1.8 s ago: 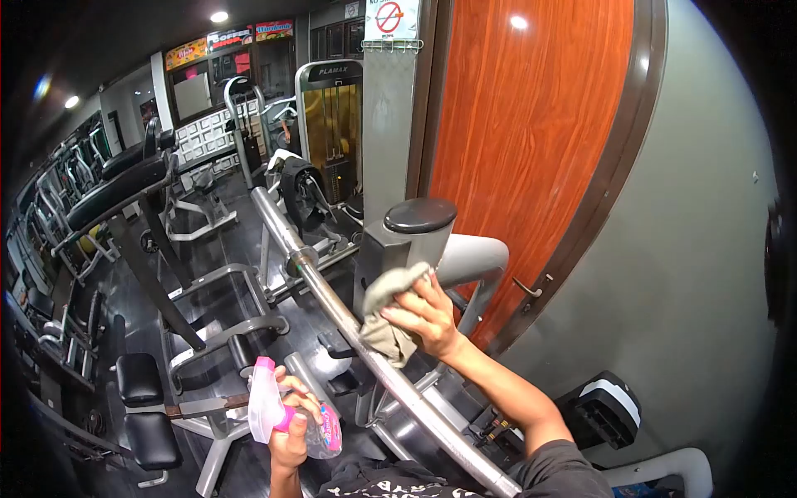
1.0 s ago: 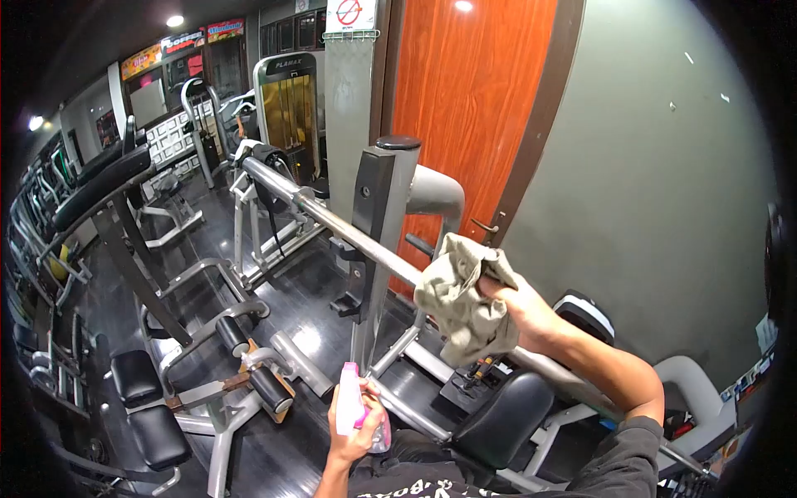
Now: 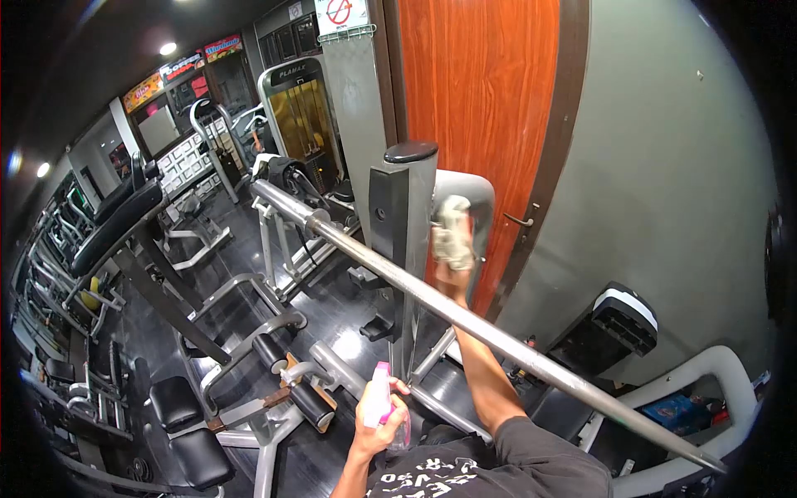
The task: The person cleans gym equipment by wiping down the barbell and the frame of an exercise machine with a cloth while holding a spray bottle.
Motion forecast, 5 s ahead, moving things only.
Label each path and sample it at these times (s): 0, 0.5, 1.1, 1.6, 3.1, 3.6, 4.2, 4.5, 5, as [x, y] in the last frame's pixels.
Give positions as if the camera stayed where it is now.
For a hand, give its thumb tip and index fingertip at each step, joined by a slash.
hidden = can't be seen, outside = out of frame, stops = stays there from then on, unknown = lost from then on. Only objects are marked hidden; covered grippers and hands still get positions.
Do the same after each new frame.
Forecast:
beige cleaning cloth: [452, 233] [417, 322] [414, 328] [428, 270] [438, 271] [413, 295] [403, 293] [420, 327] [411, 349]
pink and clear spray bottle: [385, 406] [382, 377] [387, 379] [396, 378] [400, 370] [388, 383] [392, 385] [394, 385] [384, 395]
left hand: [405, 405]/[395, 377] [401, 377]/[389, 352] [407, 379]/[395, 355] [416, 379]/[404, 353] [415, 369]/[405, 344] [404, 383]/[390, 357] [407, 379]/[392, 362] [409, 379]/[395, 362] [395, 387]/[379, 371]
right hand: [439, 246]/[447, 229] [409, 324]/[417, 301] [413, 325]/[414, 308] [404, 285]/[425, 262] [426, 283]/[437, 264] [402, 301]/[404, 287] [397, 296]/[401, 281] [415, 336]/[417, 312] [418, 352]/[411, 331]

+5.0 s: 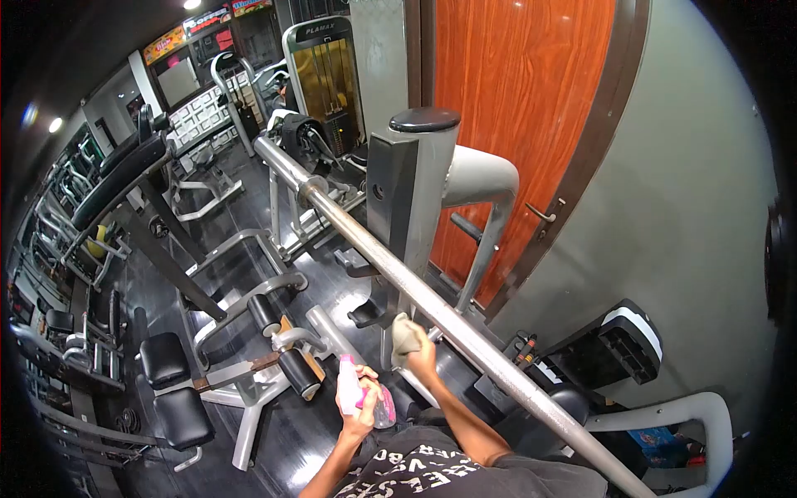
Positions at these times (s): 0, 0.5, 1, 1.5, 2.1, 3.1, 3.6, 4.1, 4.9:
beige cleaning cloth: [403, 339] [481, 230] [434, 233] [422, 227] [448, 253] [410, 244] [421, 317] [397, 349] [416, 333]
pink and clear spray bottle: [361, 392] [365, 394] [358, 390] [361, 380] [371, 371] [363, 374] [359, 377] [353, 385] [371, 388]
left hand: [375, 386]/[361, 365] [378, 389]/[363, 366] [372, 384]/[356, 361] [373, 374]/[360, 350] [386, 366]/[372, 341] [377, 369]/[361, 343] [374, 372]/[358, 346] [366, 380]/[350, 355] [384, 383]/[368, 356]
right hand: [410, 342]/[406, 319] [497, 237]/[491, 217] [409, 254]/[446, 210] [404, 242]/[437, 210] [428, 268]/[449, 241] [398, 265]/[404, 245] [416, 317]/[421, 295] [404, 359]/[390, 339] [418, 337]/[420, 314]

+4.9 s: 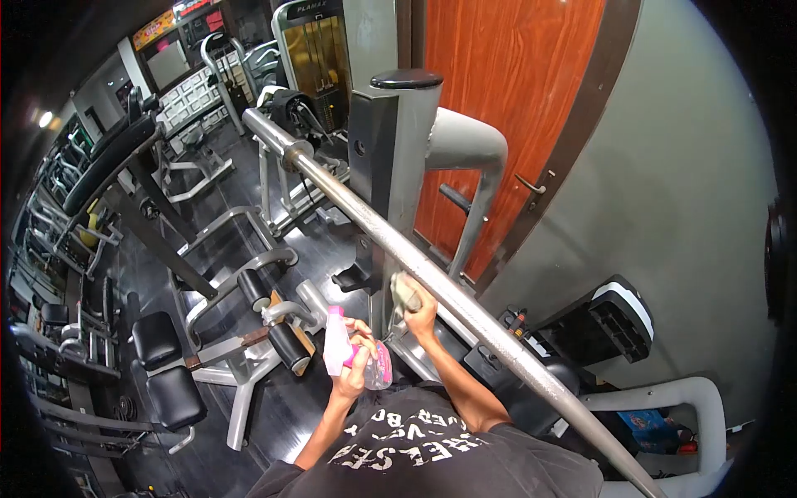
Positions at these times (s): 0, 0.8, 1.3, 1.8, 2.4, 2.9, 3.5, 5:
beige cleaning cloth: [402, 299] [435, 261] [403, 283] [422, 216] [437, 204] [417, 268] [408, 286] [383, 296]
pink and clear spray bottle: [354, 351] [369, 361] [344, 400] [344, 369] [332, 352] [317, 362] [319, 372] [314, 376]
left hand: [367, 345]/[351, 317] [382, 356]/[369, 327] [353, 394]/[337, 367] [356, 362]/[341, 336] [343, 349]/[335, 323] [329, 371]/[336, 346] [328, 377]/[331, 358] [326, 376]/[327, 358]
right hand: [404, 303]/[406, 279] [428, 262]/[431, 254] [403, 280]/[412, 263] [427, 218]/[425, 200] [424, 201]/[422, 195] [413, 269]/[420, 259] [403, 298]/[415, 280] [375, 310]/[383, 283]

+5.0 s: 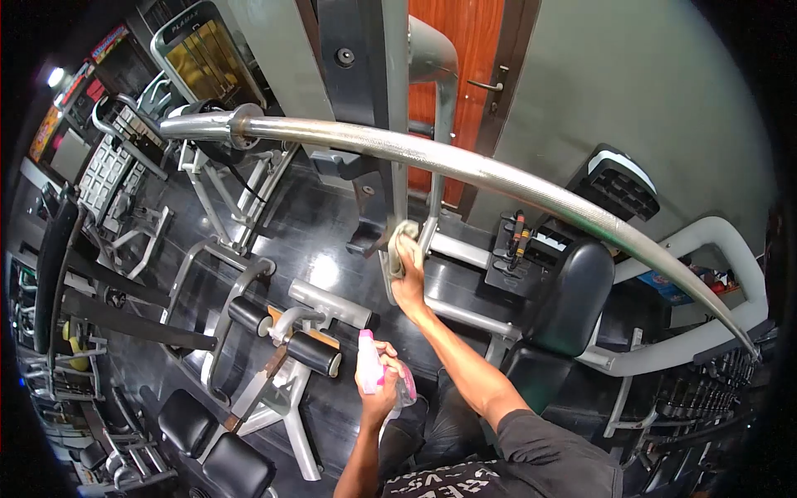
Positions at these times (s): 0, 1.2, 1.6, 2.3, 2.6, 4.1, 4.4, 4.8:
beige cleaning cloth: [401, 247] [489, 315] [505, 326] [411, 211] [406, 261] [387, 290] [388, 265] [410, 295]
pink and clear spray bottle: [381, 370] [405, 343] [420, 340] [418, 354] [404, 354] [345, 427] [343, 423] [360, 423]
left hand: [397, 363]/[383, 341] [425, 331]/[413, 327] [434, 324]/[426, 327] [434, 343]/[426, 341] [421, 344]/[411, 338] [365, 418]/[354, 411] [364, 417]/[352, 407] [379, 415]/[369, 407]
right hand: [398, 266]/[396, 232] [501, 306]/[487, 296] [517, 319]/[502, 307] [412, 227]/[423, 197] [407, 259]/[410, 240] [386, 291]/[390, 272] [389, 275]/[385, 257] [406, 297]/[410, 286]

